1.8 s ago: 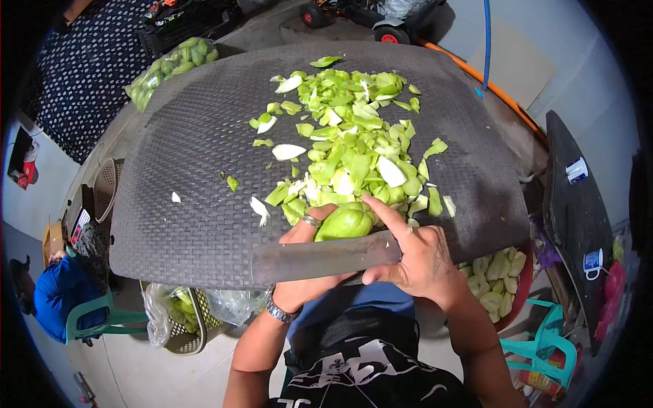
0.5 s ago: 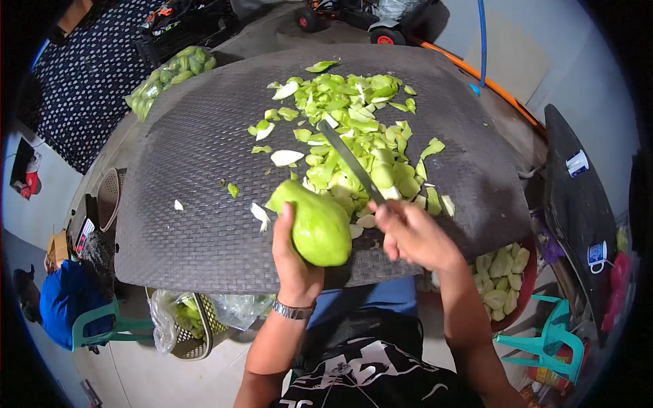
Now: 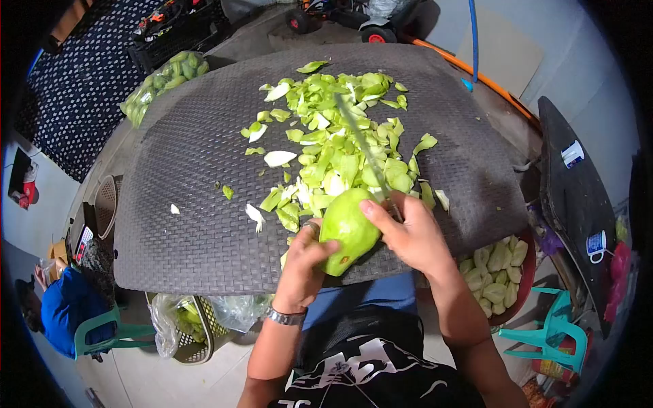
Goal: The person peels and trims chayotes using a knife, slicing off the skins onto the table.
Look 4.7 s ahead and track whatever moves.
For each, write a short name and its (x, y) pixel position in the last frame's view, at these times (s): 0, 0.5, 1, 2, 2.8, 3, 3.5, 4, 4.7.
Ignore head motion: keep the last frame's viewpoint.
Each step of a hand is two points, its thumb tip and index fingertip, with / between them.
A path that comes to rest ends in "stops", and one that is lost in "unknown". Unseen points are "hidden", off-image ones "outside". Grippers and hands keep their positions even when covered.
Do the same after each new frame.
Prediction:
green chayote: (349, 231) (330, 219) (332, 244) (325, 215) (297, 222) (323, 215) (335, 242) (306, 219) (295, 216)
broad knife with black handle: (367, 155) (326, 256) (351, 227) (329, 242) (375, 172) (337, 246) (362, 219) (380, 169) (400, 185)
left hand: (341, 248)/(337, 219) (336, 232)/(323, 202) (350, 281)/(334, 232) (349, 253)/(315, 209) (305, 247)/(314, 195) (349, 244)/(307, 202) (358, 263)/(318, 218) (283, 202)/(308, 188) (248, 231)/(283, 201)
right hand: (363, 208)/(376, 215) (344, 283)/(366, 186) (366, 244)/(393, 206) (346, 255)/(379, 222) (403, 200)/(417, 209) (355, 268)/(386, 224) (378, 224)/(400, 203) (404, 188)/(426, 205) (426, 181)/(397, 240)

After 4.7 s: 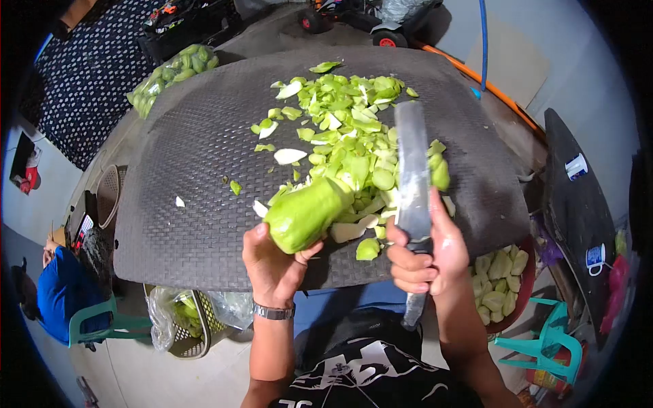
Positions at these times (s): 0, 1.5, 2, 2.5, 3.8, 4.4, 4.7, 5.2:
green chayote: (306, 214) (351, 252) (347, 224) (344, 226) (341, 246) (323, 200) (328, 136) (322, 150)
broad knife with black handle: (413, 189) (360, 219) (348, 252) (339, 275) (373, 176) (426, 169) (332, 150) (318, 194)
left hand: (258, 227)/(293, 199) (326, 224)/(353, 219) (319, 216)/(352, 209) (312, 214)/(344, 201) (312, 229)/(344, 218) (302, 185)/(328, 176) (302, 120)/(330, 122) (300, 129)/(325, 129)
right hand: (438, 186)/(408, 242) (375, 238)/(398, 216) (366, 270)/(391, 228) (361, 289)/(382, 234) (390, 198)/(413, 196) (449, 160)/(418, 207) (357, 171)/(383, 151) (333, 211)/(361, 170)

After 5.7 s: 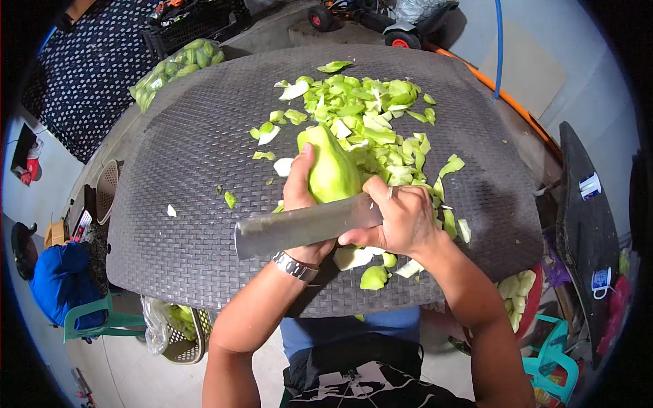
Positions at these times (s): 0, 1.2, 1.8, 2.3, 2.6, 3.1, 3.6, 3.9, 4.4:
green chayote: (331, 168) (331, 168) (337, 162) (345, 187) (353, 167) (349, 189) (344, 181) (383, 222) (323, 166)
broad knife with black handle: (320, 222) (342, 179) (331, 211) (353, 165) (340, 203) (402, 121) (397, 140) (359, 148) (407, 118)
left hand: (305, 146)/(334, 143) (302, 152)/(330, 148) (314, 145)/(346, 143) (319, 146)/(355, 149) (327, 151)/(356, 152) (324, 149)/(365, 156) (328, 155)/(360, 147) (386, 219)/(391, 159) (297, 138)/(334, 130)
right hand: (337, 244)/(372, 193) (364, 202)/(394, 173) (351, 229)/(382, 182) (377, 189)/(403, 167) (362, 220)/(393, 180) (419, 148)/(441, 149) (413, 158)/(438, 149) (400, 177)/(415, 146) (435, 152)/(445, 148)

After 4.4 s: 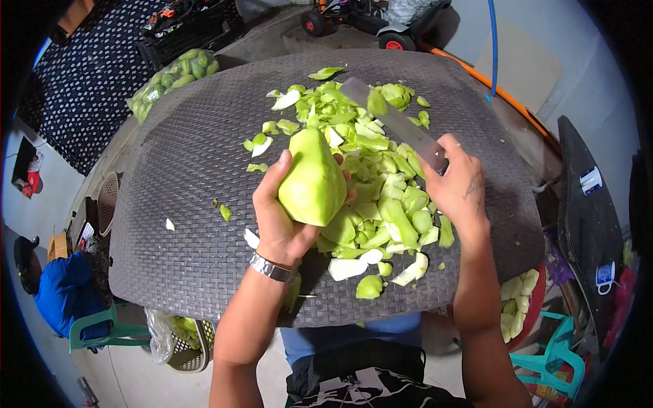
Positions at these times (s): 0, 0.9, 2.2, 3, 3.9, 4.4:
green chayote: (311, 180) (314, 182) (326, 182) (323, 182) (336, 182) (349, 194)
broad knife with black handle: (398, 124) (358, 157) (321, 233) (312, 247) (332, 208) (337, 213)
left hand: (283, 153)/(322, 142) (285, 154)/(315, 148) (300, 159)/(338, 156) (291, 158)/(331, 151) (302, 168)/(341, 158) (322, 177)/(346, 167)
right hand: (427, 158)/(438, 153) (364, 209)/(395, 172) (339, 260)/(344, 167) (334, 270)/(346, 157) (359, 239)/(378, 137) (363, 245)/(383, 134)

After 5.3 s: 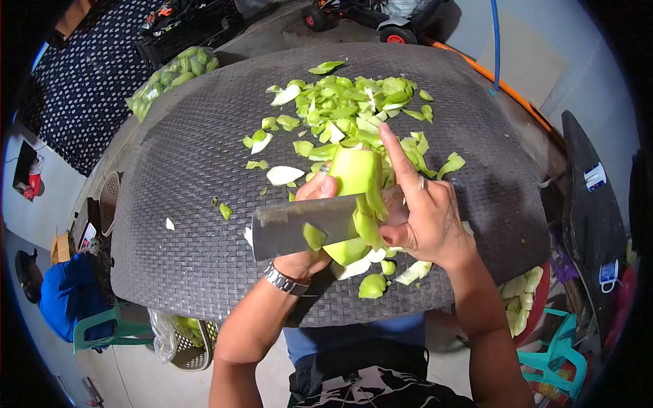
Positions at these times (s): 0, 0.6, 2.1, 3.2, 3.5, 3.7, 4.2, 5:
green chayote: (353, 192) (345, 211) (323, 191) (318, 180) (317, 178) (319, 186) (322, 177) (328, 179)
broad knife with black handle: (337, 220) (339, 159) (397, 151) (310, 223) (315, 214) (318, 189) (313, 220) (324, 211)
left hand: (321, 174)/(356, 161) (319, 170)/(356, 164) (295, 160)/(343, 154) (293, 159)/(319, 155) (291, 158)/(319, 153) (290, 159)/(317, 152) (299, 159)/(318, 150) (308, 163)/(327, 154)
right hand: (368, 241)/(389, 129) (372, 197)/(371, 149) (426, 139)/(373, 182) (331, 252)/(336, 168) (339, 242)/(334, 174) (350, 227)/(346, 162) (335, 248)/(346, 155) (349, 241)/(342, 166)

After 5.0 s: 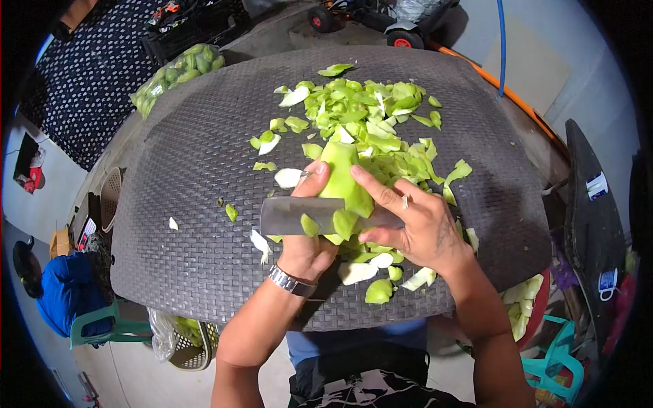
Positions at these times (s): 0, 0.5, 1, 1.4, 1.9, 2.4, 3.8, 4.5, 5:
green chayote: (341, 184) (344, 187) (347, 186) (354, 198) (354, 213) (334, 188) (338, 184) (347, 212) (350, 178)
broad knife with black handle: (337, 216) (343, 208) (340, 212) (345, 202) (358, 171) (377, 132) (337, 216) (356, 179) (338, 214)
left hand: (321, 167)/(339, 158) (321, 167)/(343, 159) (325, 166)/(344, 156) (338, 180)/(351, 159) (329, 179)/(360, 171) (298, 155)/(335, 154) (311, 162)/(346, 162) (314, 173)/(346, 169) (317, 161)/(353, 163)
right hand: (360, 247)/(356, 172) (367, 232)/(364, 165) (362, 242)/(382, 144) (373, 238)/(392, 142) (386, 198)/(396, 145) (418, 164)/(417, 172) (354, 251)/(391, 193) (380, 213)/(409, 185) (358, 241)/(393, 202)

